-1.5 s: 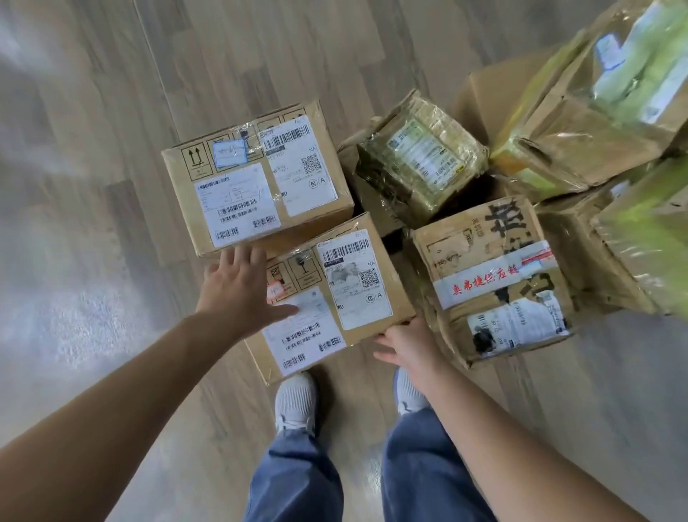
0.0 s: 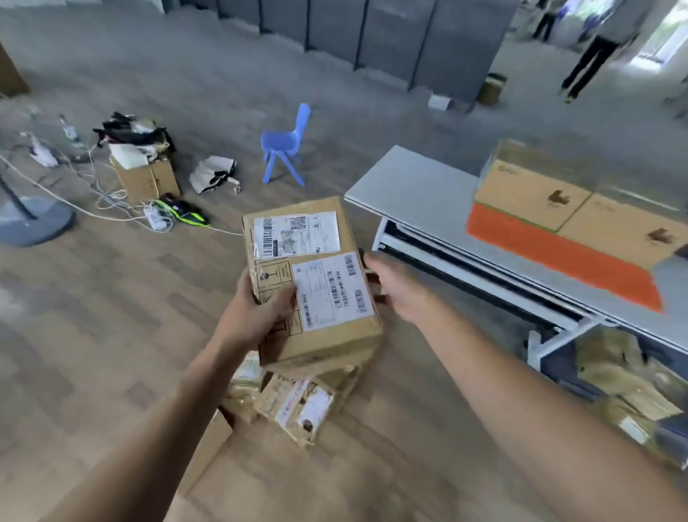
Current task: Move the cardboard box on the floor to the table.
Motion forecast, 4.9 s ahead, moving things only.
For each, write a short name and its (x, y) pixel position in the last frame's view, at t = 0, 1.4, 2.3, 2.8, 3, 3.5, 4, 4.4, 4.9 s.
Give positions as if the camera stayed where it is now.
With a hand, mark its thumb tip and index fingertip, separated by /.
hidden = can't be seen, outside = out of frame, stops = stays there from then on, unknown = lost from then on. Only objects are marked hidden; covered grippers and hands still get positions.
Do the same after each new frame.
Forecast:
PICO cardboard box marked 18: (312, 285) (582, 186) (566, 191) (569, 208) (569, 210) (535, 213) stops
left hand: (294, 284)/(272, 269) (618, 135)/(604, 128) (607, 173)/(604, 156) (540, 197)/(506, 201) (534, 202)/(517, 207) (504, 192)/(485, 176) (498, 193)/(490, 188) (498, 193)/(491, 188) (498, 191)/(486, 181)
right hand: (358, 257)/(345, 270) (647, 186)/(647, 164) (604, 161)/(606, 174) (635, 180)/(629, 187) (641, 186)/(630, 189) (599, 222)/(593, 216) (593, 226)/(594, 214) (594, 228)/(591, 217) (587, 223)/(590, 219)

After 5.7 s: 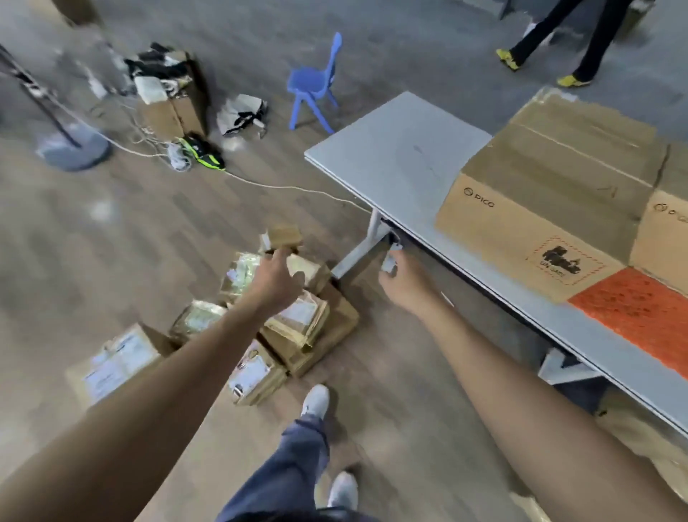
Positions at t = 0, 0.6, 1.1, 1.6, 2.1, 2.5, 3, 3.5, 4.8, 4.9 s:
PICO cardboard box marked 12: (118, 366) (118, 366) (118, 366) (118, 367) (95, 361) (34, 305) (146, 222) (514, 401) outside outside
left hand: (299, 271)/(287, 251) (31, 418)/(20, 396) (6, 402)/(1, 392) (94, 410)/(78, 409) (58, 397)/(52, 384) outside (75, 245)/(78, 208) (436, 415)/(450, 352) outside outside
right hand: (382, 272)/(387, 255) (132, 357)/(138, 326) (71, 374)/(67, 346) (160, 371)/(166, 349) (134, 352)/(142, 345) (71, 280)/(102, 263) (158, 142)/(219, 150) outside outside outside

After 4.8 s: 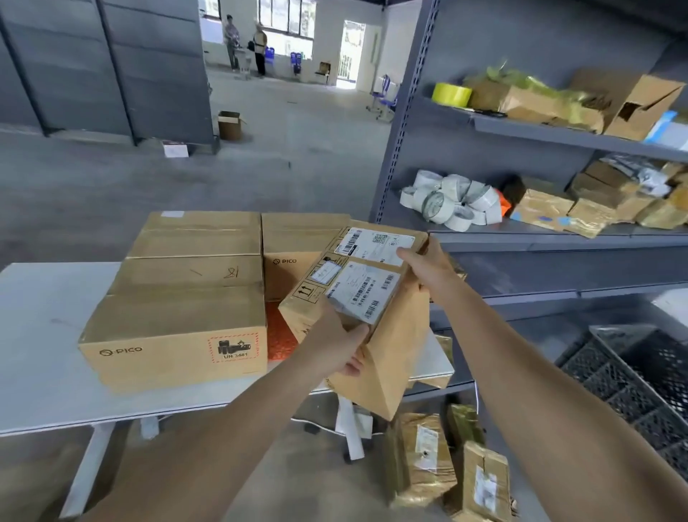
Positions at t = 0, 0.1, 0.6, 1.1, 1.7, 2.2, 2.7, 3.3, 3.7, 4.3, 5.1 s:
PICO cardboard box marked 12: (360, 312) (356, 308) (362, 303) (368, 297) (398, 304) (378, 307) (341, 312) (329, 310) stops
left hand: (368, 327)/(349, 304) (368, 321)/(348, 294) (334, 264)/(320, 252) (371, 256)/(369, 265) (370, 305)/(374, 305) (342, 294)/(323, 289) (289, 314)/(272, 299) (271, 335)/(261, 302) (273, 332)/(264, 298) (274, 326)/(265, 301) (188, 405)/(171, 363)
right hand: (397, 248)/(414, 242) (391, 247)/(408, 240) (392, 240)/(403, 239) (388, 242)/(388, 248) (428, 253)/(436, 271) (431, 268)/(432, 283) (391, 294)/(402, 295) (382, 294)/(391, 291) (381, 297)/(390, 287) (363, 306)/(373, 293) (310, 370)/(315, 336)

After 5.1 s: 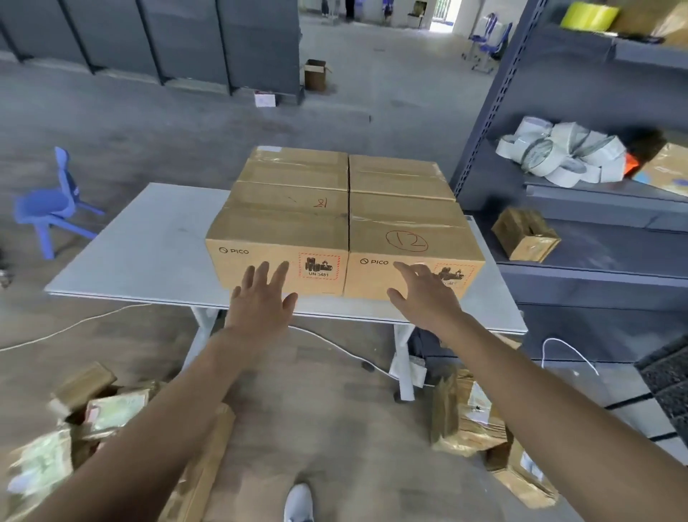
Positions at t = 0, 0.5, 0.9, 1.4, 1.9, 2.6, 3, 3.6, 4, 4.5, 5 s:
worn box with red-lettered white tape: hidden outside outside outside outside outside outside (138, 399) (228, 288) (263, 213) (280, 135)
left hand: (292, 292)/(281, 258) outside/(93, 492) outside outside outside outside outside outside (113, 299)/(99, 299) (179, 202)/(175, 211) (225, 123)/(226, 133)
right hand: (391, 287)/(398, 260) (250, 445)/(253, 396) outside/(94, 477) outside outside outside outside/(114, 504) (126, 415)/(155, 378) (288, 290)/(293, 276) (328, 208)/(327, 209) (322, 127)/(328, 126)

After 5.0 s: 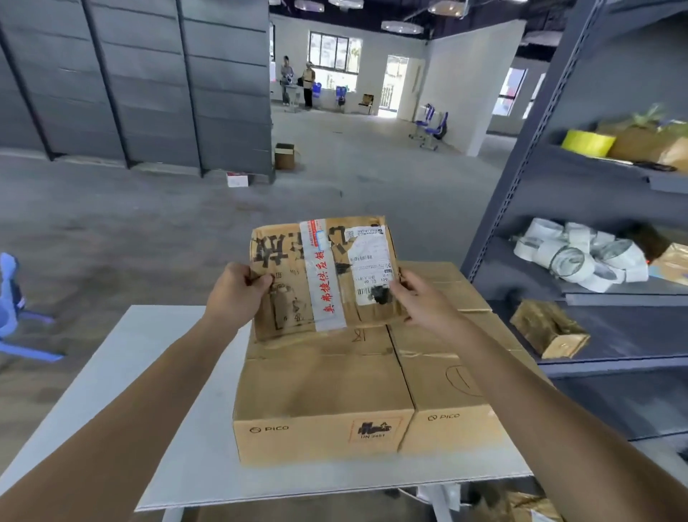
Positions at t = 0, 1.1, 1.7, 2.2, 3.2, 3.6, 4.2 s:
worn box with red-lettered white tape: (323, 277) (306, 250) (308, 248) (306, 249) stops
left hand: (264, 276)/(267, 290) (263, 237)/(259, 258) (266, 238)/(268, 255) (267, 249)/(265, 254) (270, 261)/(270, 245) (263, 278)/(243, 267) (245, 363)/(234, 335)
right hand: (387, 278)/(385, 269) (356, 246)/(349, 255) (352, 285)/(343, 266) (350, 288)/(343, 266) (336, 284)/(340, 266) (340, 289)/(346, 267) (346, 350)/(346, 317)

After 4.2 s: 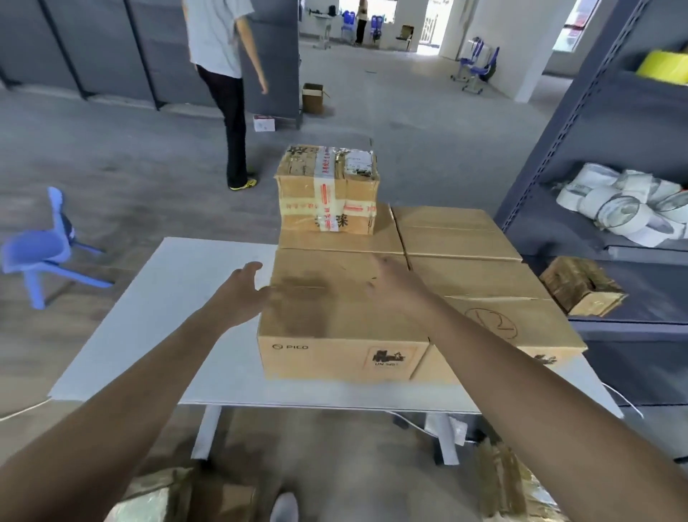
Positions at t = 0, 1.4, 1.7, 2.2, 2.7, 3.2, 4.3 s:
left hand: (268, 286)/(258, 261) outside outside outside outside outside outside
right hand: (365, 283)/(368, 252) outside outside outside outside outside outside

